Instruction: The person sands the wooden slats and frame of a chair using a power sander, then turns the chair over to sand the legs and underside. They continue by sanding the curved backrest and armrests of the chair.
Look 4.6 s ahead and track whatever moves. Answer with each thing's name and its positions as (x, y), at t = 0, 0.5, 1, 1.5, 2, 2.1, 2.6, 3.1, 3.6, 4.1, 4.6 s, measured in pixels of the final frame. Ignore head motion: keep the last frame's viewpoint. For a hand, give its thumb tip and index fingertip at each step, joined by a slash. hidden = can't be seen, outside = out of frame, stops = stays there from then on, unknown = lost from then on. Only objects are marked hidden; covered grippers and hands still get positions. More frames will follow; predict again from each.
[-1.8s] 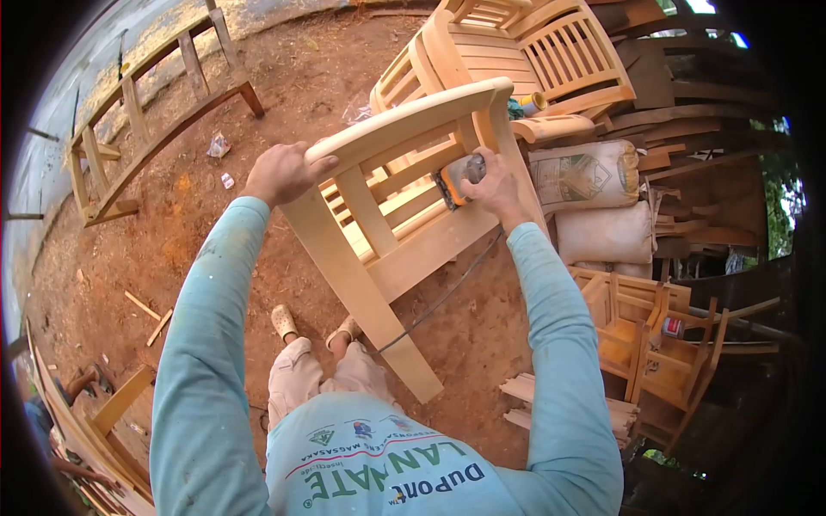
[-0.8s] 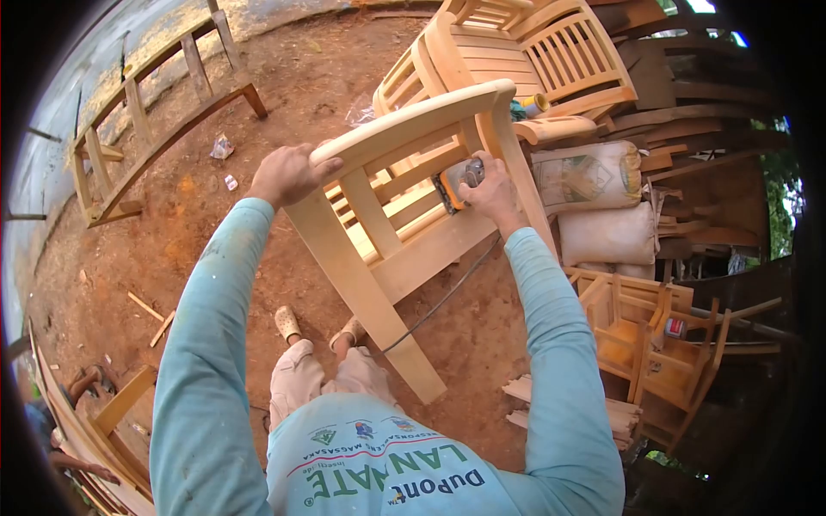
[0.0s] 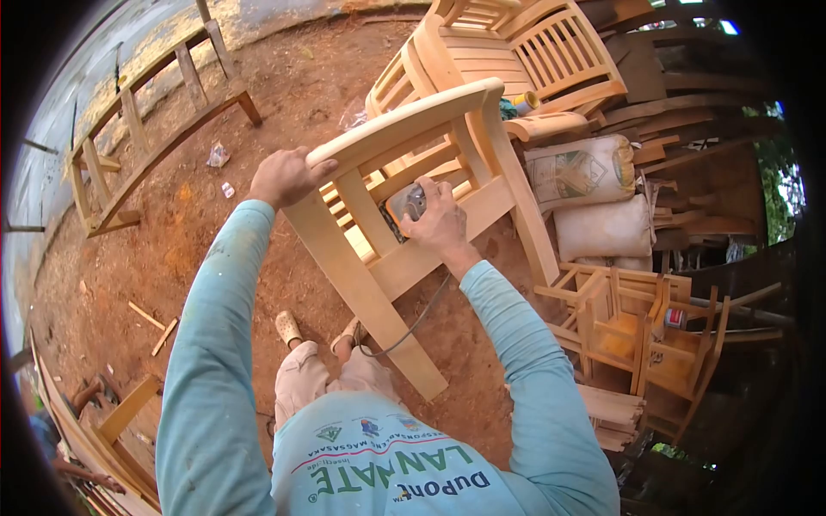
orange and grey power sander: (407, 209) (401, 187) (401, 179) (448, 154) (430, 163) (421, 168) (394, 184) (442, 158) (445, 156) (448, 140) (442, 144)
right hand: (409, 216)/(420, 181) (405, 194)/(421, 159) (404, 188)/(421, 151) (452, 158)/(466, 130) (436, 170)/(448, 138) (427, 176)/(440, 142) (395, 195)/(410, 156) (446, 164)/(460, 134) (450, 162)/(464, 134) (451, 143)/(466, 116) (443, 147)/(461, 121)

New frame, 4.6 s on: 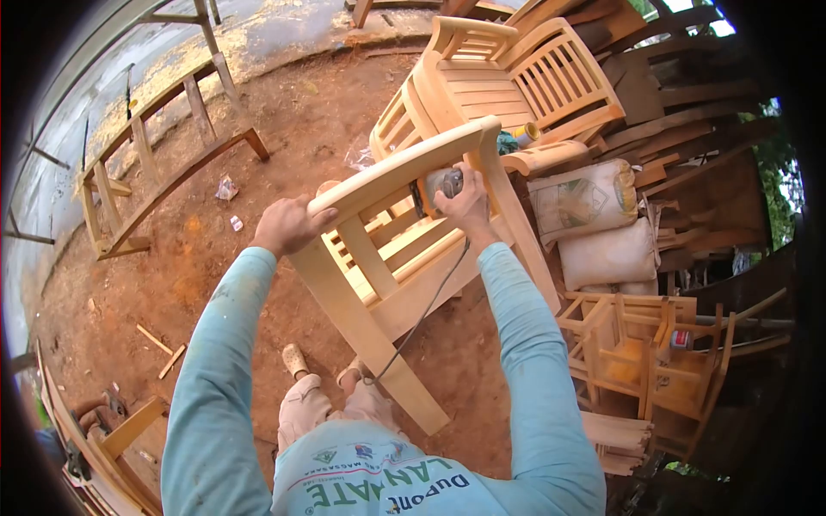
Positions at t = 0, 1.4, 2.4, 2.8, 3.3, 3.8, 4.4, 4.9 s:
orange and grey power sander: (439, 188) (409, 212) (389, 224) (393, 226) (387, 202) (458, 161) (481, 138) (391, 181)
left hand: (333, 212)/(308, 211) (334, 211)/(309, 211) (334, 211)/(306, 211) (334, 214)/(308, 212) (311, 207)/(315, 196) (319, 194)/(312, 207) (303, 190)/(302, 198) (292, 181)/(296, 188)
right hand: (440, 192)/(457, 165) (411, 221)/(426, 187) (392, 236)/(405, 198) (396, 236)/(410, 201) (385, 226)/(417, 199) (459, 175)/(481, 158) (488, 143)/(506, 123) (394, 192)/(416, 153)

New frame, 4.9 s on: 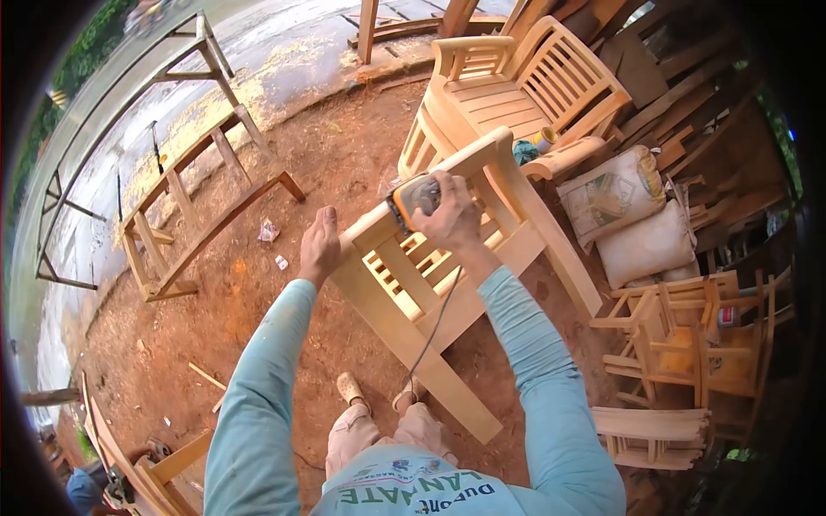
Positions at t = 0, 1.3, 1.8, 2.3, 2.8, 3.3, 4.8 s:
orange and grey power sander: (417, 200) (495, 154) (507, 189) (500, 183) (500, 182) (488, 193) (441, 230)
left hand: (329, 211)/(334, 219) (345, 216)/(341, 226) stops
right hand: (421, 210)/(435, 172) (500, 155)/(514, 134) (529, 195)/(519, 191) (520, 188)/(511, 186) (520, 189)/(511, 186) (509, 200)/(498, 196) (463, 240)/(454, 233)

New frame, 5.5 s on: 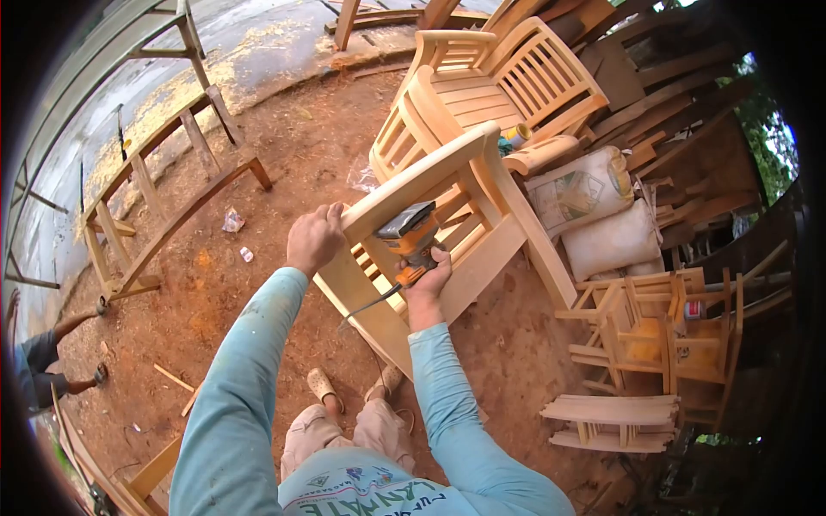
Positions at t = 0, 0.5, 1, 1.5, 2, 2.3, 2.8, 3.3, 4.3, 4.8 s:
orange and grey power sander: (412, 237) (395, 249) (389, 256) (440, 261) (497, 449) (528, 475) (577, 437) (605, 401) (575, 264) (538, 198)
left hand: (337, 208)/(336, 215) (339, 207)/(334, 218) (338, 206)/(333, 218) (338, 210)/(334, 212) (336, 213)/(333, 196) (371, 296)/(377, 279) (459, 389)/(458, 375) (459, 382)/(450, 363) (471, 251)/(450, 240) (469, 250)/(446, 239)
right hand: (434, 249)/(424, 239) (421, 262)/(408, 251) (411, 269)/(408, 255) (467, 279)/(461, 260) (506, 458)/(522, 444) (534, 483)/(550, 476) (582, 444)/(591, 436) (612, 408)/(618, 398) (574, 268)/(582, 244) (538, 199)/(544, 174)

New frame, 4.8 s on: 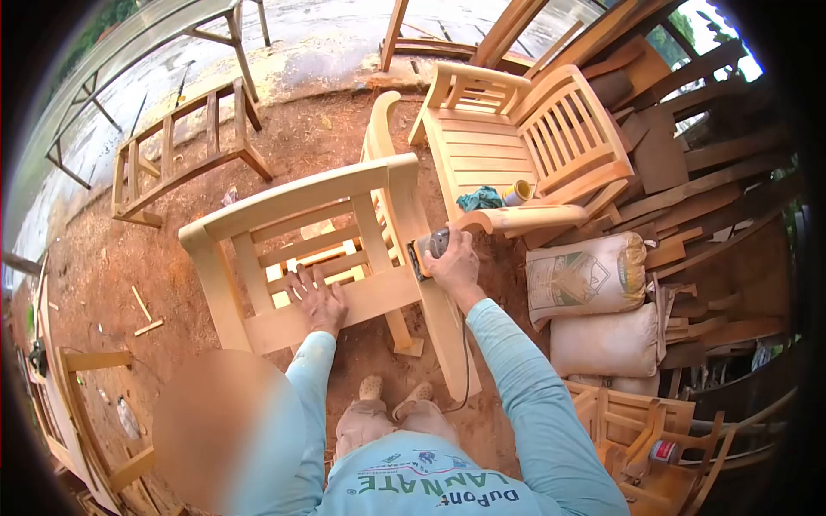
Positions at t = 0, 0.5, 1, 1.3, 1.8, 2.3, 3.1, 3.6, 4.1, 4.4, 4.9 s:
orange and grey power sander: (430, 252) (416, 200) (412, 180) (408, 196) (416, 257) (466, 355) (497, 381) (499, 376) (500, 380) (495, 377) (492, 374)
right hand: (428, 252)/(450, 224) (412, 203)/(435, 174) (409, 193)/(438, 170) (404, 203)/(427, 175) (415, 261)/(436, 230) (467, 364)/(486, 340) (505, 386)/(514, 362) (511, 375)/(500, 359) (512, 381)/(498, 366) (507, 378)/(495, 362) (503, 376)/(491, 359)

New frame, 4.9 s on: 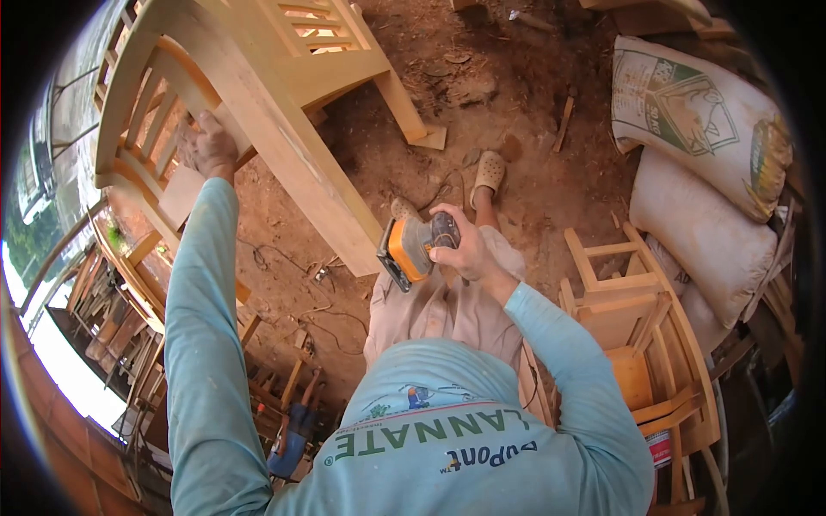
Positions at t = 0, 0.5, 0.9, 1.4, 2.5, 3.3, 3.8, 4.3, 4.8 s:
orange and grey power sander: (417, 246) (417, 254) (418, 259) (423, 259) (415, 244) (386, 201) (380, 189) (386, 197) (378, 190)
right hand: (434, 256)/(433, 214) (437, 266)/(437, 225) (438, 269)/(436, 228) (441, 270)/(440, 229) (432, 249)/(432, 210) (404, 203)/(412, 163) (397, 186)/(406, 148) (403, 197)/(413, 160) (388, 186)/(402, 149)

